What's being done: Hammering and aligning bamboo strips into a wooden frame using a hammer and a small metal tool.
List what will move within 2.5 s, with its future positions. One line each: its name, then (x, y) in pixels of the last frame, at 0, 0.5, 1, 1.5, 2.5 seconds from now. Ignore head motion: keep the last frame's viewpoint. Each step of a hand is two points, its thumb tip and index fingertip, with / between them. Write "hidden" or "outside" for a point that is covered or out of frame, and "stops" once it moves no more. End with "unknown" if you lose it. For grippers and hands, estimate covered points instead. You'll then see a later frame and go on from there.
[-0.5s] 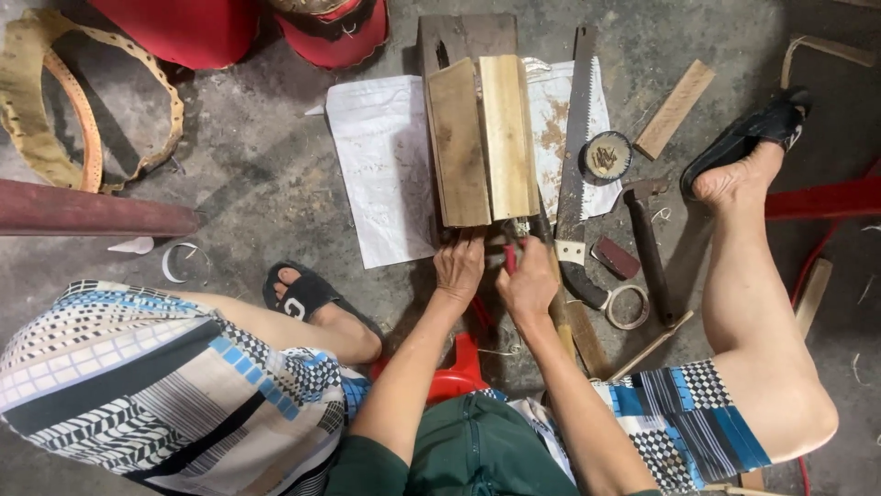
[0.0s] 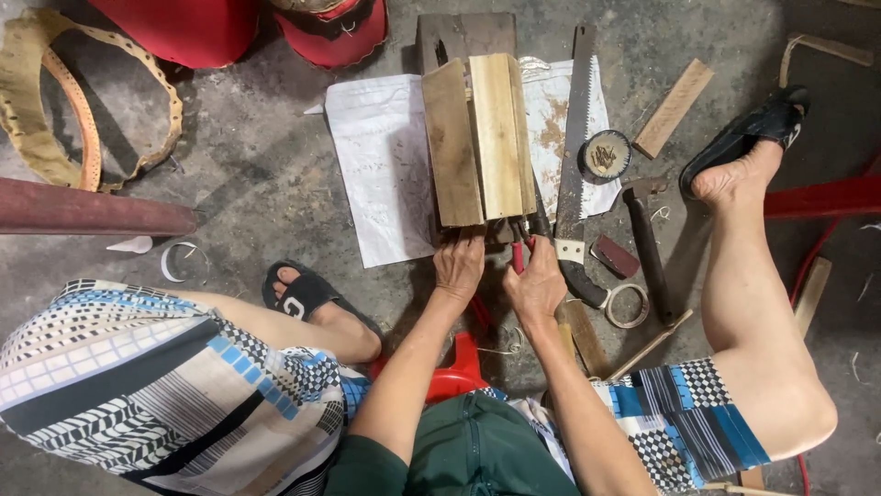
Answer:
wooden slat drum frame: (479, 141) (474, 143) (465, 144) (464, 151) (461, 153)
red-handled pliers: (520, 248) (535, 278) (538, 310) stops
left hand: (474, 247)/(479, 237) (473, 250)/(483, 225) (469, 249)/(470, 249) stops
right hand: (514, 252)/(528, 243) (522, 288)/(540, 278) (502, 247)/(502, 243) (498, 235)/(491, 246) (479, 202)/(476, 207)

